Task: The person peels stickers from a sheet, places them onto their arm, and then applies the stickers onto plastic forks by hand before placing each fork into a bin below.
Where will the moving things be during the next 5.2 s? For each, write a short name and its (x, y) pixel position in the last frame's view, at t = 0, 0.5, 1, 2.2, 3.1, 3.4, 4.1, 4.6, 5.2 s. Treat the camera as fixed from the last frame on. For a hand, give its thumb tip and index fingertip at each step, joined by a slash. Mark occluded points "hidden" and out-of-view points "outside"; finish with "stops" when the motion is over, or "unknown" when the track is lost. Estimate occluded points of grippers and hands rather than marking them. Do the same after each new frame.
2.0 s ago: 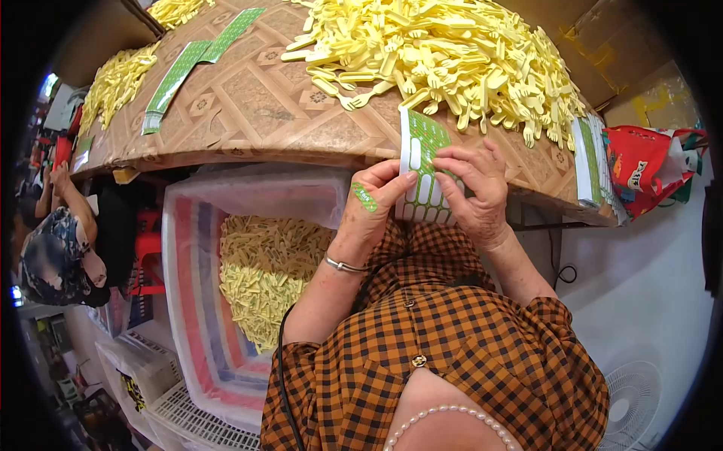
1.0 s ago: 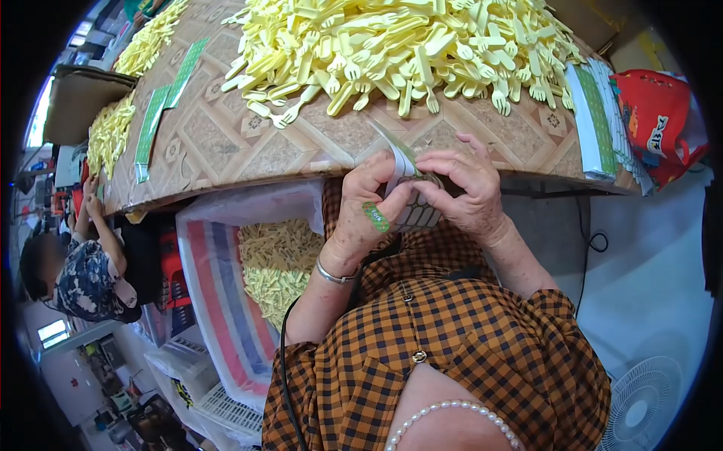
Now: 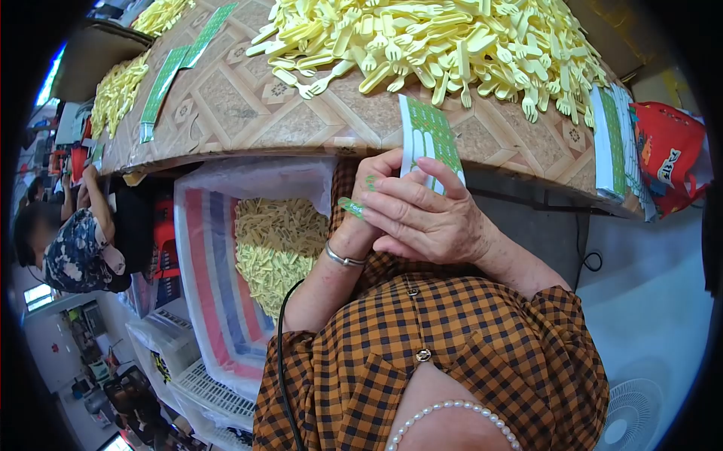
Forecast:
green and white sticker sheet: (430, 147) (427, 155) (422, 152) (420, 148) (420, 151) (419, 151) (421, 147) (388, 144) (395, 159)
green oval sticker: (371, 184) (371, 191) (392, 201) (377, 183) (379, 194) (378, 200) (390, 178) (346, 186) (355, 202)
green oval sticker: (351, 207) (349, 205) (367, 217) (352, 199) (354, 210) (352, 214) (366, 196) (328, 205) (331, 217)
green oval sticker: hidden hidden hidden (336, 226) (339, 231) (336, 237) (347, 223) (317, 229) (320, 240)
green oval sticker: hidden hidden hidden hidden hidden hidden (374, 239) (315, 277) (313, 283)
left hand: (427, 172)/(431, 164) (426, 169)/(429, 156) (435, 179)/(437, 163) (423, 169)/(428, 161) (429, 175)/(432, 161) (427, 182)/(431, 168) (432, 169)/(435, 160) (398, 165)/(397, 151) (404, 175)/(408, 160)
right hand: (388, 233)/(373, 214) (457, 161)/(459, 138) (448, 172)/(450, 167) (384, 247)/(367, 233) (451, 168)/(455, 158) (453, 170)/(452, 163) (408, 242)/(399, 237) (377, 239)/(370, 229) (439, 173)/(438, 166)

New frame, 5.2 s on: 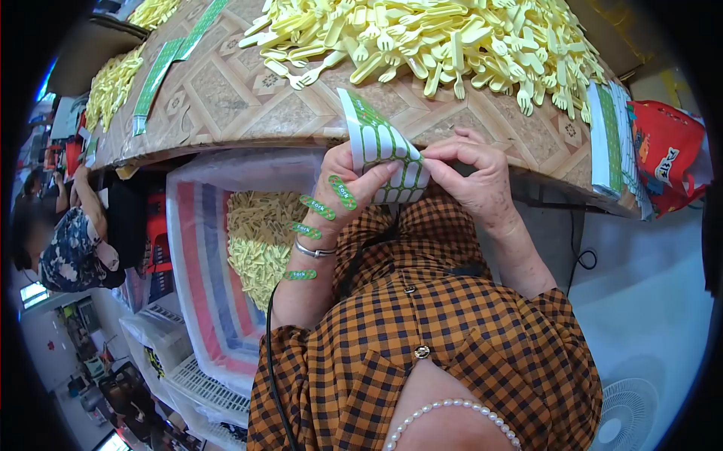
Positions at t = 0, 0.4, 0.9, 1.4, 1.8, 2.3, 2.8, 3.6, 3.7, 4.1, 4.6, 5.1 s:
green and white sticker sheet: (384, 149) (388, 145) (390, 156) (369, 181) (359, 202) (354, 174) (358, 181) (325, 177) stops
green oval sticker: (342, 193) (339, 196) (341, 201) (292, 206) (298, 195) (301, 187) (321, 191) (354, 113) (330, 129) (337, 165) (352, 172) (348, 175)
green oval sticker: (317, 207) (313, 210) (314, 215) (274, 217) (280, 204) (292, 204) (306, 200) (335, 128) (307, 145) (317, 176) (332, 183) (329, 188)
green oval sticker: (306, 231) (301, 232) (301, 237) (269, 241) (268, 226) (285, 225) (291, 223) (315, 155) (289, 175) (300, 200) (319, 205) (316, 208)
green oval sticker: (299, 275) (296, 276) (294, 279) (274, 283) (273, 266) (287, 265) (287, 267) (301, 211) (283, 231) (294, 250) (309, 251) (304, 253)
green oval sticker: hidden hidden (446, 145) (414, 198) (400, 203) (394, 213) (405, 206) (440, 183) (444, 168) (448, 146) (432, 150) (419, 157)
yellow plastic fork: hidden hidden hidden hidden hidden hidden hidden (367, 74) (365, 87) (398, 134) (412, 144) (405, 144)
left hand: (393, 165)/(398, 150) (390, 172)/(397, 155) (391, 178)/(402, 163) (354, 180)/(352, 144) (323, 196)/(320, 187) (312, 178)/(302, 171) (325, 188)/(314, 180) (363, 90)/(366, 65) (355, 111)/(361, 80) (397, 151)/(413, 137) (410, 153)/(422, 130) (405, 156)/(417, 134)
right hand: (429, 164)/(428, 156) (442, 166)/(445, 154) (463, 142)/(456, 142) (428, 190)/(424, 192) (414, 194)/(413, 197) (407, 206)/(407, 208) (418, 201)/(417, 201) (457, 179)/(450, 177) (462, 164)/(455, 162) (456, 151)/(463, 149) (441, 164)/(451, 168) (434, 172)/(439, 172)

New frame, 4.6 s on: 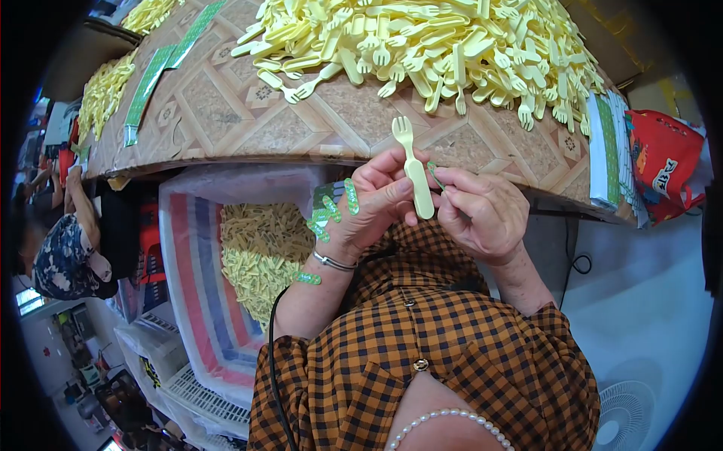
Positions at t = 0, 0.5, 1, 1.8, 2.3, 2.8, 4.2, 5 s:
green oval sticker: (351, 196) (347, 200) (347, 201) (347, 201) (346, 199) (343, 195) hidden (335, 178)
green oval sticker: (331, 209) (327, 213) (327, 215) (327, 214) (326, 213) (323, 211) hidden (313, 199)
green oval sticker: (317, 231) (314, 235) (315, 237) (313, 236) (312, 235) (310, 234) hidden (298, 228)
green oval sticker: (435, 175) (422, 183) (417, 183) (413, 181) (410, 177) hidden hidden hidden
yellow plastic fork: (459, 79) (459, 79) (459, 79) (459, 79) (459, 79) (459, 79) (462, 78) (420, 194)
left hand: (412, 178)/(424, 152) (407, 181)/(418, 156) (408, 182)/(416, 154) (408, 183)/(417, 158) (408, 180)/(417, 160) (402, 176)/(410, 155) (166, 222)/(173, 210) (391, 144)/(404, 131)
right hand: (444, 189)/(455, 195) (437, 197)/(442, 200) (431, 199)/(434, 198) (427, 197)/(431, 198) (425, 201)/(428, 201) (422, 209)/(415, 192) (459, 105)/(473, 98) (451, 188)/(443, 185)

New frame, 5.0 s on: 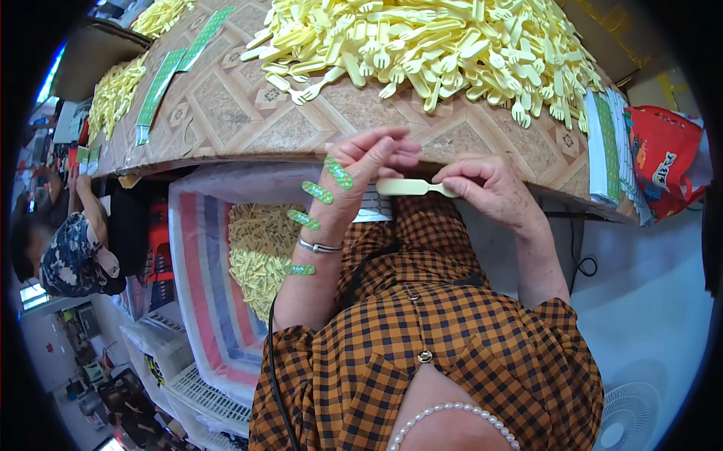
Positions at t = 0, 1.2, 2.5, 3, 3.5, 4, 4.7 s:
green oval sticker: (338, 173) (411, 166) (417, 181) (414, 181) (414, 176) (410, 179) (398, 173)
green oval sticker: (317, 192) (360, 204) hidden (331, 203) (330, 203) (327, 204) (324, 204)
green oval sticker: (303, 219) (338, 229) hidden (320, 225) stops
green oval sticker: (300, 269) (321, 276) hidden (309, 271) stops
yellow plastic fork: (418, 187) (422, 195) hidden (403, 164) (401, 164) (397, 165) (389, 160)
left hand: (389, 139)/(403, 128) (432, 184)/(439, 173) unknown
right hand: (447, 181)/(440, 179) (427, 168)/(428, 161) (429, 202)/(433, 198) (425, 198)/(428, 196) (427, 196)/(429, 194) (420, 196)/(425, 193) (409, 224)/(413, 194)

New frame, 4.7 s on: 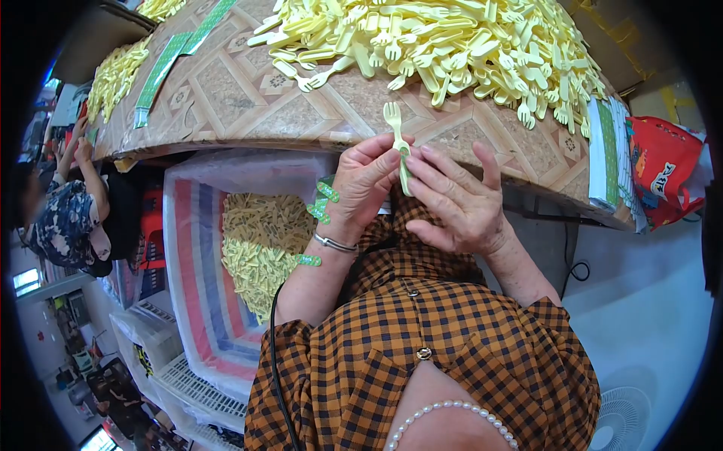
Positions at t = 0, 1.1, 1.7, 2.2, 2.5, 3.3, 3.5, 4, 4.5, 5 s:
green oval sticker: (328, 192) hidden (324, 181) (358, 194) (366, 192) (431, 158) (434, 161) (442, 168) (435, 166) (431, 168)
green oval sticker: (317, 212) hidden (312, 205) (340, 217) (345, 217) (345, 221) (332, 217) stops
green oval sticker: (307, 260) (270, 259) (306, 255) (321, 265) (325, 269) (327, 271) (317, 265) stops
yellow plastic fork: hidden hidden (509, 92) (448, 185) (437, 167) (440, 184) (424, 154) stops
left hand: (393, 152)/(405, 135) (238, 144)/(270, 135) (369, 130)/(407, 138) (430, 169)/(463, 174) (442, 168)/(452, 156) (440, 177)/(446, 169) (417, 160)/(434, 140) (423, 166)/(431, 137) stops
right hand: (415, 215)/(421, 185) (504, 74)/(509, 53) (539, 125)/(541, 110) unknown

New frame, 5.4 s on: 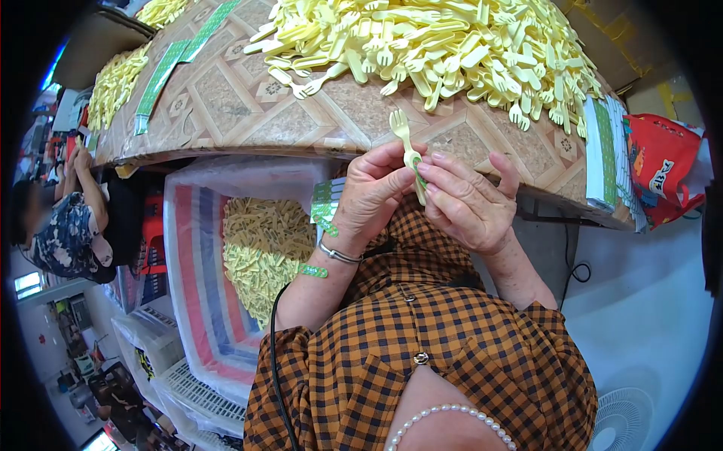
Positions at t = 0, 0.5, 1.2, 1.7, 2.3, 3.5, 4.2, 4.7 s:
green oval sticker: (325, 224) (324, 224) (320, 227) (305, 219) (288, 209) (333, 232) (445, 167) (433, 179)
green oval sticker: (313, 271) (312, 269) (308, 275) (296, 268) (283, 259) (323, 273) (309, 273) (312, 277)
yellow plastic fork: (410, 157) (406, 156) (406, 161) (186, 185) hidden hidden hidden hidden
yellow plastic fork: hidden hidden hidden hidden hidden (429, 161) (415, 158) (418, 161)
left hand: (408, 170)/(418, 143) (404, 171)/(413, 143) (388, 166)/(412, 143) (204, 171)/(217, 170) (351, 134)/(380, 130) (423, 184)/(421, 164) (409, 164)/(424, 146) (410, 168)/(425, 146)
right hand: (432, 187)/(435, 191) (427, 193)/(430, 194) (414, 222)/(410, 180) (465, 120)/(470, 93) (488, 73)/(492, 60) (357, 241)/(352, 234) (458, 182)/(465, 182) (446, 193)/(450, 195)

